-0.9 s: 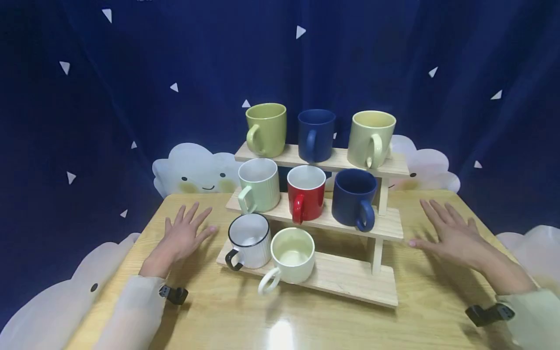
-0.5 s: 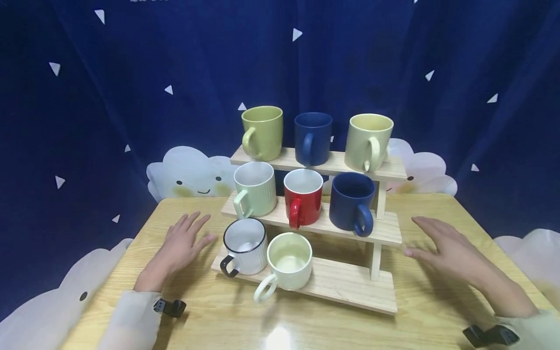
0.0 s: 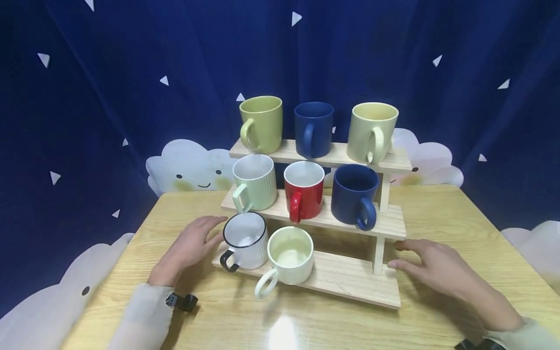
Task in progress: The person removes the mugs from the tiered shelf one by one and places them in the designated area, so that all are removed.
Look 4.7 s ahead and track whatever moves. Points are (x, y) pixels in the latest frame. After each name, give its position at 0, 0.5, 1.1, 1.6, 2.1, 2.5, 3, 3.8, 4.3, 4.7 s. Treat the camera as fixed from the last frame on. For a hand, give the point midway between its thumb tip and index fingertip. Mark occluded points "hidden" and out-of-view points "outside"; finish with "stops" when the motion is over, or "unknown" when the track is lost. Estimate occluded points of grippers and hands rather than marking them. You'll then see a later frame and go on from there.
three-tier wooden shelf: (326, 215) (326, 215) (327, 215) (327, 215) (327, 214) (332, 213) (346, 211) (357, 206) stops
olive green mug: (262, 124) (262, 124) (263, 124) (262, 124) (262, 124) (268, 124) (281, 125) (293, 123) stops
small navy blue mug: (313, 129) (313, 129) (314, 129) (315, 129) (314, 129) (320, 127) (333, 125) (344, 122) stops
left hand: (229, 225) (234, 235) (232, 238) (232, 238) (232, 239) (242, 241) (260, 248) (278, 249) (279, 259) unknown
right hand: (395, 253) (378, 257) (378, 263) (379, 262) (380, 261) (392, 253) (411, 243) (422, 235) stops

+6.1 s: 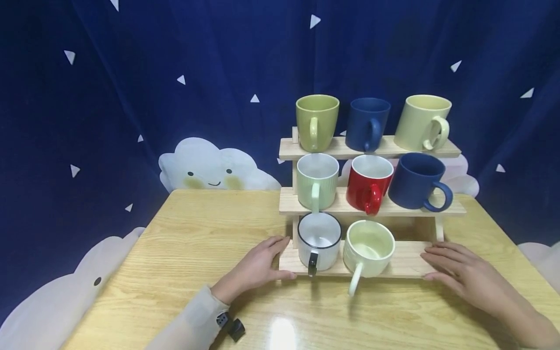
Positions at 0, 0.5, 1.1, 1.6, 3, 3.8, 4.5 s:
olive green mug: (317, 122) (317, 123) (317, 123) (317, 123) (312, 123) (284, 114) (237, 130)
left hand: (294, 255) (288, 250) (283, 196) (308, 144) (301, 130) (270, 121) (222, 141)

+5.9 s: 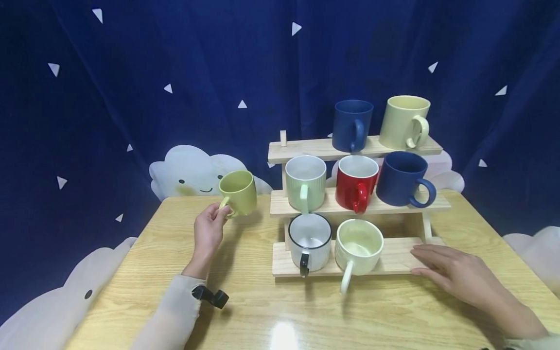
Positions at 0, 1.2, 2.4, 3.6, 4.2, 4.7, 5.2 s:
olive green mug: (238, 193) (254, 201) (252, 200) (252, 196) (256, 202) stops
left hand: (231, 206) (248, 212) (249, 216) (252, 211) (247, 203) (258, 181) (294, 151)

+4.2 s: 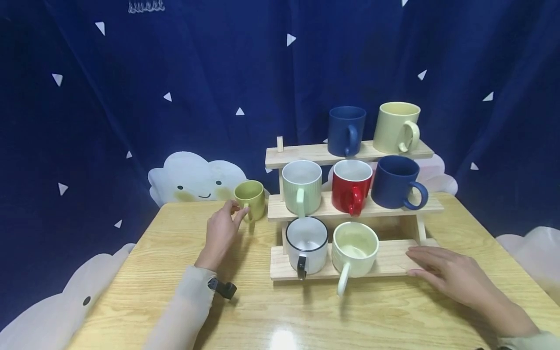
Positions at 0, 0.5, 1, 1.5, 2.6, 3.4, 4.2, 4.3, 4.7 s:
small navy blue mug: (347, 131) (347, 131) (347, 131) (347, 131) (346, 129) (342, 131) (320, 126) (317, 123) (295, 111)
left hand: (245, 207) (256, 185) (290, 156) (331, 147) (350, 143) (336, 140) (311, 134) (308, 130) (285, 119)

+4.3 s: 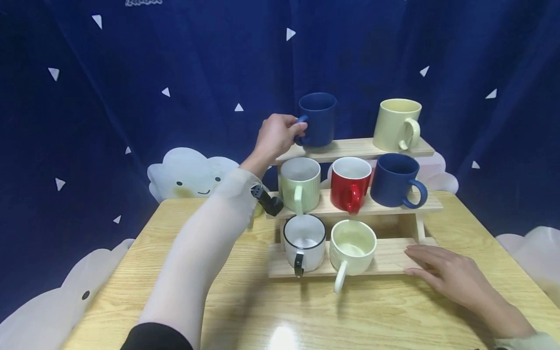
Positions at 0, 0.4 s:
small navy blue mug: (317, 120) (295, 107)
left hand: (308, 127) (284, 116)

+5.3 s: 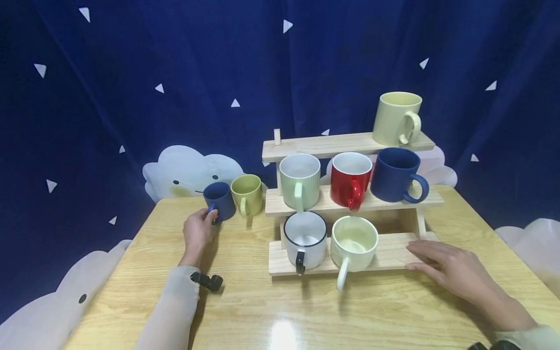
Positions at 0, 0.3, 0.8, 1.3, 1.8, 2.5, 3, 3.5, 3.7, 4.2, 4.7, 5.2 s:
left hand: (218, 211) (218, 210) (217, 209) (215, 210) (214, 210) (213, 197) (222, 179) (242, 159) (253, 152) (276, 142) (308, 131) (358, 128)

